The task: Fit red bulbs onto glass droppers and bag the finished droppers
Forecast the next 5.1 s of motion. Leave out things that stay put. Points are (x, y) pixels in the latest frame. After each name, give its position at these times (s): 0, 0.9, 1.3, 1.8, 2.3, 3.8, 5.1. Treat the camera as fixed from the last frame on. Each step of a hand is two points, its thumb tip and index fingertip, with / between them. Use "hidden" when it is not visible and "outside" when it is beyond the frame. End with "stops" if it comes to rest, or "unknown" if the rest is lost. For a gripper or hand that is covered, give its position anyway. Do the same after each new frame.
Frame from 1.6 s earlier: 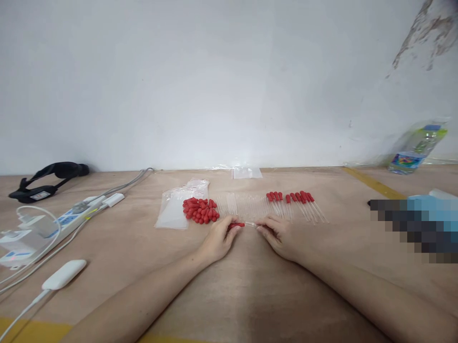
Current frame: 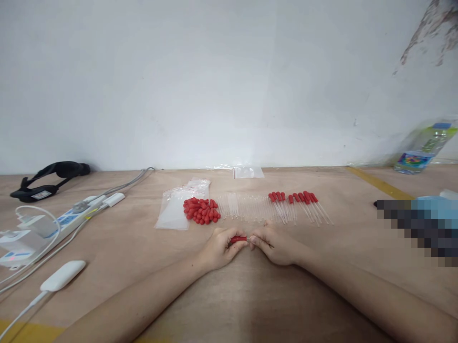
red rubber bulb: (240, 239) (305, 193) hidden hidden hidden hidden hidden
glass dropper tube: (252, 240) (313, 205) hidden hidden hidden hidden hidden
red rubber bulb: hidden hidden hidden hidden hidden (237, 226) (241, 237)
glass dropper tube: hidden hidden hidden hidden (261, 216) (258, 219) (254, 237)
left hand: (246, 242)/(247, 241) (243, 241)/(243, 232) (242, 241)/(244, 234) (244, 241)/(245, 236) (213, 197)/(213, 191) (242, 234)/(243, 229) (246, 239)/(248, 240)
right hand: (253, 238)/(254, 251) (304, 197)/(308, 202) (296, 201)/(301, 208) (295, 198)/(300, 206) (265, 220)/(260, 216) (264, 223)/(258, 221) (257, 236)/(257, 242)

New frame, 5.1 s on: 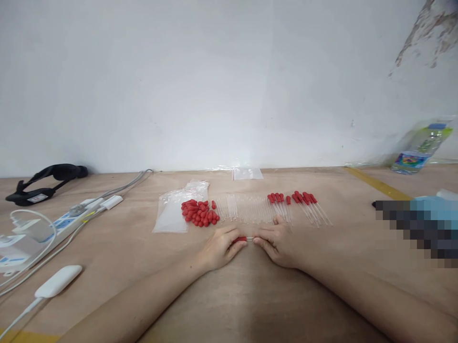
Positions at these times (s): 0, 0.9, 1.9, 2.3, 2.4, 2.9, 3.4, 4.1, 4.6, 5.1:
red rubber bulb: (240, 239) (293, 190) hidden hidden hidden hidden hidden hidden hidden hidden
glass dropper tube: (254, 239) (303, 199) hidden hidden hidden hidden hidden hidden hidden hidden
red rubber bulb: (213, 205) (213, 205) (213, 205) (214, 201) (214, 199) (215, 193) (237, 227) (237, 233) stops
glass dropper tube: hidden hidden hidden (290, 199) (289, 192) (280, 199) (252, 225) (252, 234) (252, 237) (250, 237)
left hand: (246, 242)/(248, 242) (239, 237)/(243, 225) (237, 234)/(239, 231) (216, 197)/(211, 198) (217, 201)/(213, 194) (221, 189)/(217, 192) (241, 229)/(242, 232) (241, 234)/(243, 236) (243, 240)/(242, 240) (242, 240)/(244, 238)
right hand: (257, 238)/(257, 245) (298, 196)/(302, 204) (291, 206)/(296, 216) (291, 202)/(297, 208) (290, 198)/(294, 199) (283, 203)/(279, 200) (260, 231)/(257, 230) (259, 235)/(256, 238) (257, 236)/(258, 243) (253, 236)/(259, 248)

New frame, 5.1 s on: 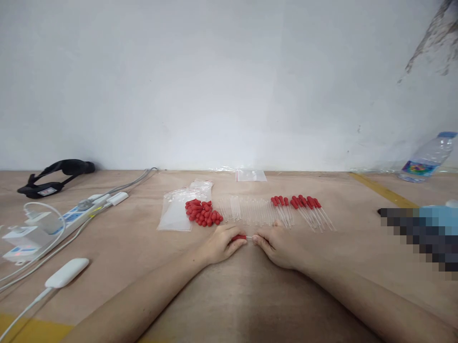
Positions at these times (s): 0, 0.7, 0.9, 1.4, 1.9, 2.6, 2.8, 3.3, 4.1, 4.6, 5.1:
red rubber bulb: (240, 237) (310, 198) hidden hidden hidden hidden hidden hidden hidden hidden hidden
red rubber bulb: hidden hidden hidden hidden hidden (218, 194) (241, 218) (242, 226) (243, 234) (243, 238) (249, 227)
glass dropper tube: hidden hidden hidden hidden (282, 204) (276, 209) (265, 218) (258, 227) (259, 234) (257, 238) (266, 231)
left hand: (245, 242)/(247, 240) (242, 237)/(244, 234) (242, 237)/(244, 234) (243, 239)/(244, 236) (209, 195)/(205, 196) (218, 193)/(214, 196) (242, 222)/(245, 218) (246, 228)/(249, 228) (248, 236)/(248, 239) (248, 241)/(249, 241) (246, 235)/(246, 219)
right hand: (256, 238)/(262, 250) (308, 207)/(311, 213) (301, 205)/(308, 208) (294, 210)/(299, 218) (285, 208)/(287, 210) (281, 213)/(278, 212) (272, 224)/(270, 225) (265, 232)/(262, 233) (267, 234)/(263, 238) (261, 237)/(264, 245) (270, 229)/(272, 236)

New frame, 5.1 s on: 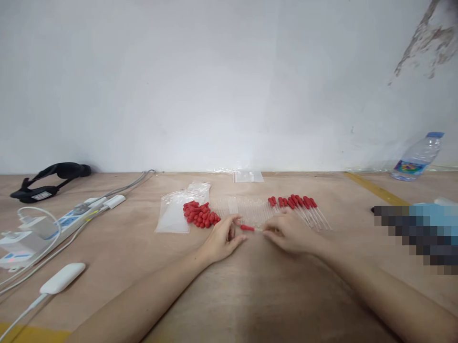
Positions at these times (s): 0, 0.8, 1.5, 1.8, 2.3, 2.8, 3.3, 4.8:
red rubber bulb: (247, 228) (299, 196) hidden hidden hidden hidden hidden hidden
glass dropper tube: (263, 232) (307, 208) hidden hidden hidden hidden hidden hidden
red rubber bulb: hidden hidden hidden hidden hidden (202, 192) (240, 226) (242, 235)
glass dropper tube: hidden hidden hidden (286, 212) (273, 212) (266, 215) (256, 225) (256, 235)
left hand: (244, 236)/(243, 220) (243, 237)/(244, 221) (243, 237)/(245, 224) (243, 236)/(244, 226) (207, 200)/(205, 199) (205, 190)/(204, 194) (244, 230)/(245, 230) (246, 238)/(247, 238)
right hand: (267, 230)/(269, 237) (295, 203)/(302, 209) (289, 210)/(292, 214) (291, 211)/(295, 219) (272, 216)/(272, 215) (271, 219)/(267, 219) (263, 229)/(260, 229) (258, 235)/(259, 238)

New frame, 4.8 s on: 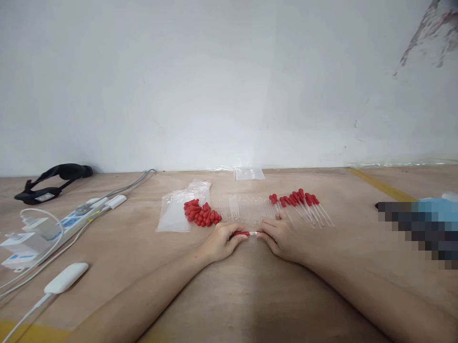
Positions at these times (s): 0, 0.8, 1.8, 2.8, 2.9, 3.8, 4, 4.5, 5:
red rubber bulb: (243, 233) (261, 204) hidden hidden hidden hidden hidden hidden hidden
glass dropper tube: (257, 233) (276, 211) hidden hidden hidden hidden hidden hidden hidden
red rubber bulb: hidden hidden hidden (214, 196) (230, 205) (240, 225) (243, 230) stops
glass dropper tube: hidden hidden hidden (273, 209) (270, 209) (257, 228) (258, 231) (257, 234) (254, 233)
left hand: (247, 236)/(248, 236) (247, 239)/(246, 219) (246, 237)/(248, 230) (212, 202)/(221, 196) (226, 210)/(233, 205) (245, 228)/(245, 227) (247, 232)/(247, 234) (248, 238)/(248, 238) (248, 236)/(247, 236)
right hand: (259, 233)/(260, 236) (276, 210)/(276, 215) (286, 209)/(292, 220) (274, 212)/(271, 208) (272, 214)/(270, 212) (263, 232)/(259, 233) (264, 233)/(260, 235) (263, 233)/(262, 239) (258, 232)/(261, 243)

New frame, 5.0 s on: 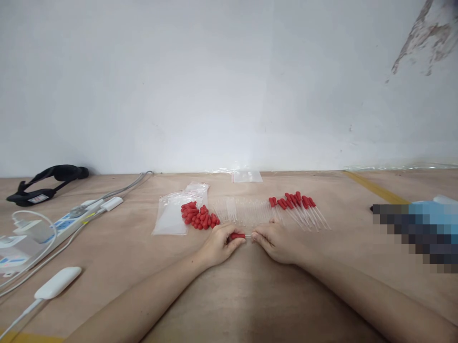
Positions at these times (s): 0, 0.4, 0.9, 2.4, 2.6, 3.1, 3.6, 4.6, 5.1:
red rubber bulb: (239, 235) (271, 190) (296, 194) hidden hidden hidden hidden hidden hidden
glass dropper tube: (251, 236) (282, 202) (305, 205) hidden hidden hidden hidden hidden hidden
red rubber bulb: hidden hidden hidden hidden hidden (244, 238) (238, 225) (239, 237) (239, 240)
glass dropper tube: hidden hidden hidden (279, 202) (275, 204) (269, 210) (254, 226) (253, 237) (252, 241)
left hand: (244, 239)/(244, 239) (240, 237)/(242, 225) (241, 239)/(243, 234) (216, 213)/(215, 214) (213, 217)/(213, 223) (240, 238)/(248, 235) (240, 227)/(241, 228) (245, 241)/(245, 241) (245, 241)/(245, 240)
right hand: (255, 235)/(258, 246) (281, 204)/(280, 209) (299, 204)/(307, 212) (281, 205)/(284, 209) (278, 208)/(279, 209) (274, 215)/(271, 215) (263, 232)/(262, 232) (260, 237)/(260, 244) (253, 237)/(257, 252)

